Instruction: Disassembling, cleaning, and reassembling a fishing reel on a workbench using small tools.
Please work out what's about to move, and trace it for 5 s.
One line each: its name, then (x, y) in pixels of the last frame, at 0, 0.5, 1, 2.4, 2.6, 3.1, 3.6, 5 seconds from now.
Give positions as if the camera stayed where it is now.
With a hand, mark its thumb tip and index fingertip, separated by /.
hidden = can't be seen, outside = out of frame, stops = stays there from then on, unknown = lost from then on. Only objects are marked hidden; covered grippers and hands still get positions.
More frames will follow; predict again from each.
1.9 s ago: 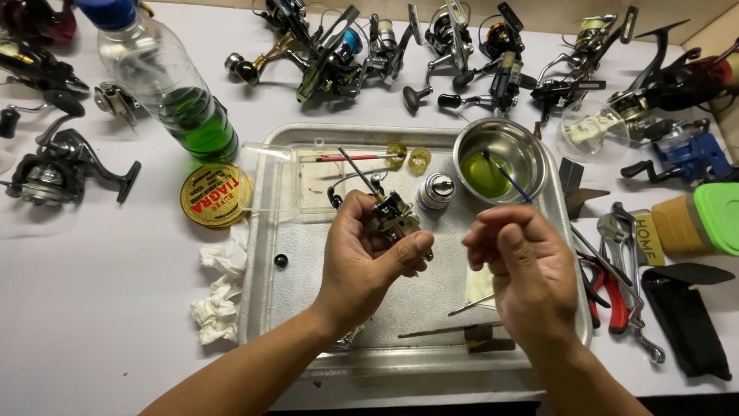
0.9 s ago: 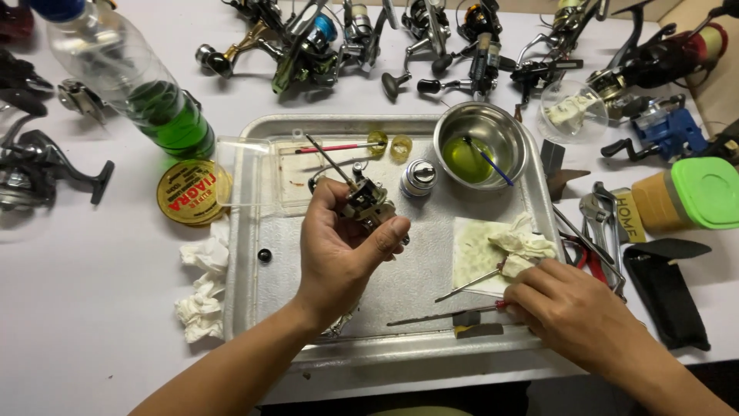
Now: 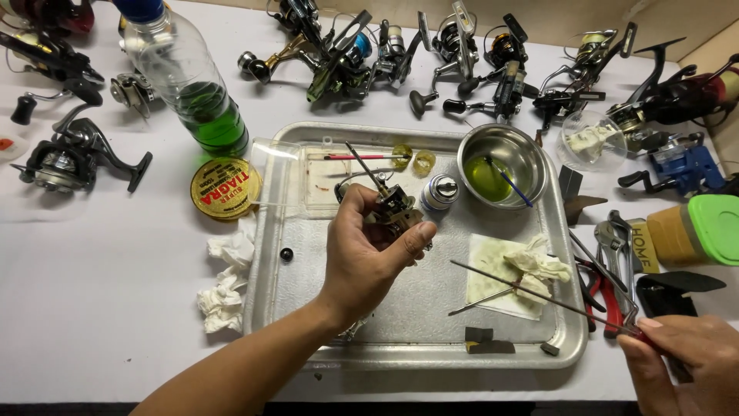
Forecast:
long red-handled screwdriver: (566, 306) (558, 305) (556, 303) (550, 303) (551, 300) (545, 297) (544, 293) (532, 298)
right hand: (627, 336)/(634, 323) (600, 333)/(634, 324) (598, 328)/(631, 324) (597, 326)/(583, 296) (595, 325)/(595, 300) (571, 323)/(597, 301) (582, 308)/(587, 302) (561, 320)/(545, 293)

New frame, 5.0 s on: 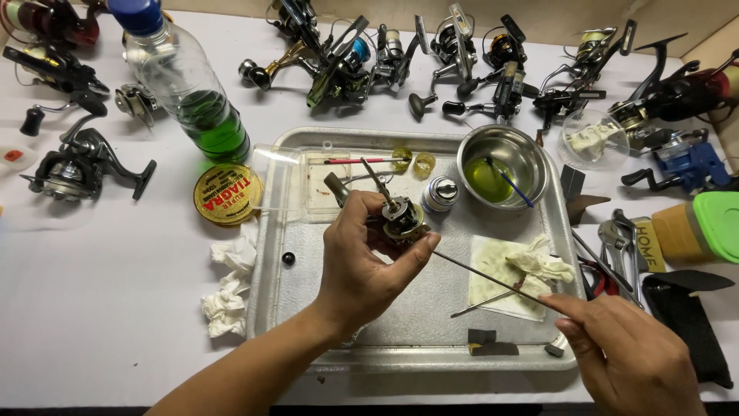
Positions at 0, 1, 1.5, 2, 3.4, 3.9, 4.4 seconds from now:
metal reel body with shaft: (401, 221) (441, 277) (461, 247) (483, 236) (474, 253) (475, 251) (490, 239)
long red-handled screwdriver: (533, 298) (471, 331) stops
silver crank handle with black knob: (350, 339) (350, 339) (350, 339) (350, 339) (422, 284) (439, 278) (450, 273)
left hand: (437, 241)/(394, 219) (447, 319)/(459, 268) (439, 259)/(457, 214) (333, 231)/(340, 236) (414, 293)/(406, 299) (431, 285)/(422, 291) (447, 284)/(433, 280)
right hand: (563, 320)/(547, 292) (527, 271)/(506, 222) (542, 211)/(527, 263) (568, 212)/(550, 259) (542, 242)/(524, 281) (536, 253)/(516, 290) (548, 267)/(524, 299)

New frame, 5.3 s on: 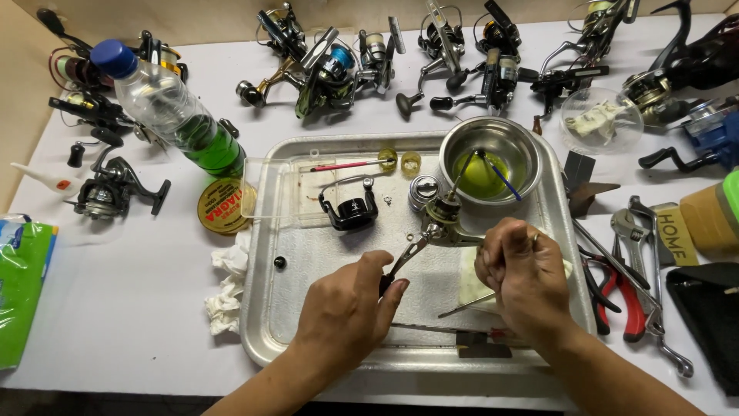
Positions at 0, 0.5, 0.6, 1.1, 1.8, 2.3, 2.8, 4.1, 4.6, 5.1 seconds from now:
metal reel body with shaft: (445, 225) (413, 261) (416, 261) (413, 262) (412, 263) (422, 263) (420, 266) (430, 247) (417, 260) (422, 249)
silver crank handle with black knob: (404, 257) (384, 278) (371, 267) (365, 266) (352, 281) (367, 306) (367, 312) (377, 279) (364, 305) (375, 279)
left hand: (400, 284)/(387, 264) (381, 248)/(361, 251) (359, 221)/(341, 226) (353, 229)/(335, 231) (333, 258)/(334, 264) (400, 260)/(401, 252) (399, 253)/(397, 259) (376, 258)/(387, 251) (391, 259)/(409, 234) (401, 280)/(388, 275)
right hand: (517, 227)/(495, 264) (457, 285)/(460, 313) (468, 280)/(466, 311) (465, 272)/(473, 311) (493, 264)/(482, 303) (516, 252)/(492, 295) (521, 256)/(495, 301) (514, 243)/(497, 282) (495, 260)/(485, 298) (484, 270)/(484, 306)

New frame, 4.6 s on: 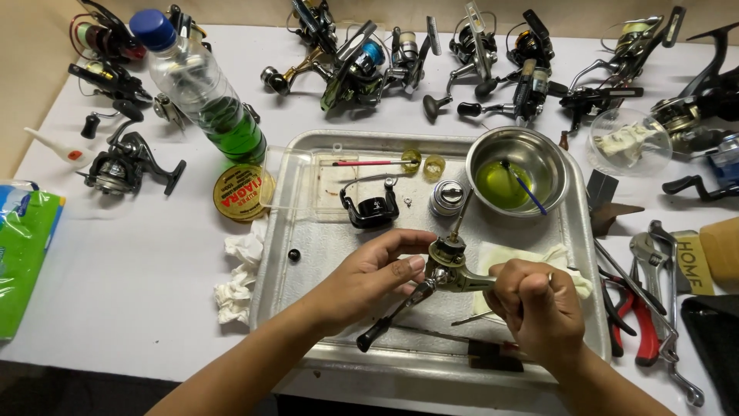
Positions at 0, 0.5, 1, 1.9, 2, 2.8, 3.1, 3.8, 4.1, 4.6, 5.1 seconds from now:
metal reel body with shaft: (449, 267) (457, 257) (471, 243) (446, 262) (447, 262) (444, 272) (443, 278) (419, 274) (369, 243) (300, 148) (297, 169)
silver crank handle with black knob: (398, 310) (412, 284) (390, 277) (376, 306) (376, 306) (368, 317) stops
left hand: (422, 264)/(437, 240) (432, 287)/(419, 280) (393, 287)/(387, 273) (381, 314)/(375, 300) (380, 311)/(372, 296) (405, 307)/(401, 277) (425, 302)/(428, 278) (433, 295)/(420, 267) (372, 260)/(368, 240) (297, 158)/(286, 136) (292, 177)/(281, 155)
right hand: (538, 276)/(516, 313) (528, 285)/(515, 320) (549, 259)/(530, 298) (524, 274)/(503, 309) (526, 273)/(503, 308) (538, 269)/(512, 307) (545, 268)/(515, 308) (491, 296)/(478, 289) (503, 293)/(487, 248) (465, 279)/(464, 267) (445, 278)/(451, 279)

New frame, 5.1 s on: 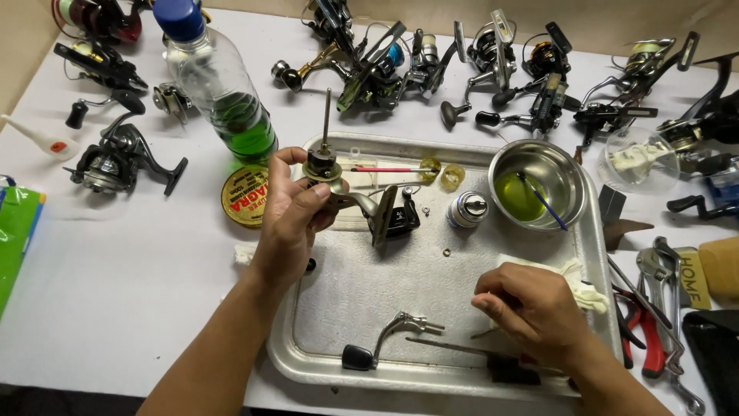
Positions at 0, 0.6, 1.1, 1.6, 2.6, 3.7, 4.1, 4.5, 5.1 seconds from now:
metal reel body with shaft: (328, 183) (345, 197) (354, 208) (356, 210) (309, 174) (327, 193) (349, 202) (414, 274) (417, 279)
black rotor with bail wire: (395, 218) (395, 218) (395, 218) (395, 218) (395, 218) (402, 239) (506, 220) (529, 237) (519, 250)
left hand: (324, 192)/(309, 166) (353, 208)/(333, 175) (363, 228)/(343, 186) (366, 225)/(343, 189) (313, 181)/(296, 162) (332, 198)/(314, 164) (355, 221)/(340, 180) (427, 300)/(414, 260) (429, 304)/(414, 262)
right hand: (477, 299)/(480, 299) (468, 302)/(473, 299) (468, 299)/(473, 296) (466, 300)/(471, 296) (464, 295)/(461, 288) (397, 262)/(397, 227) (526, 243)/(509, 187) (548, 254)/(529, 209) (532, 268)/(521, 222)

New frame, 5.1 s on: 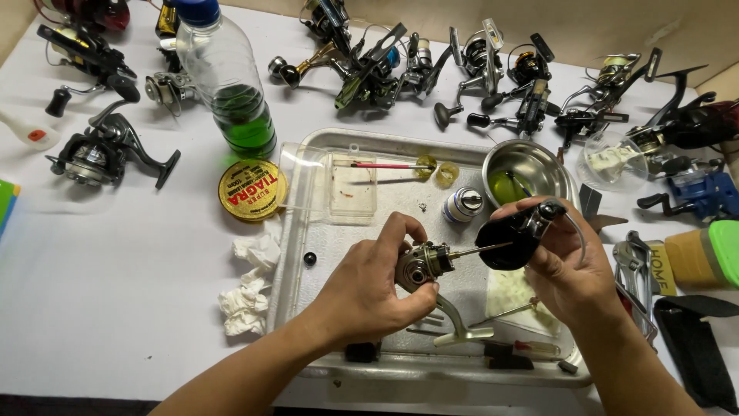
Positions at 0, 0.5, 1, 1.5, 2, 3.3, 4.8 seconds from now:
metal reel body with shaft: (423, 266) (422, 267) (422, 267) (419, 264) (412, 257) (434, 281) (431, 277)
black rotor with bail wire: (515, 238) (517, 240) (508, 244) (459, 257) (445, 252) (448, 252) (441, 245)
left hand: (435, 289)/(419, 249) (434, 290)/(419, 250) (434, 290)/(421, 250) (434, 287)/(428, 242) (435, 277)/(429, 240) (439, 290)/(435, 227) (429, 279)/(420, 214)
right hand: (531, 252)/(519, 210) (533, 262)/(527, 213) (508, 266)/(510, 219) (462, 277)/(470, 240) (441, 331)/(461, 243) (486, 258)/(476, 203) (479, 254)/(468, 225)

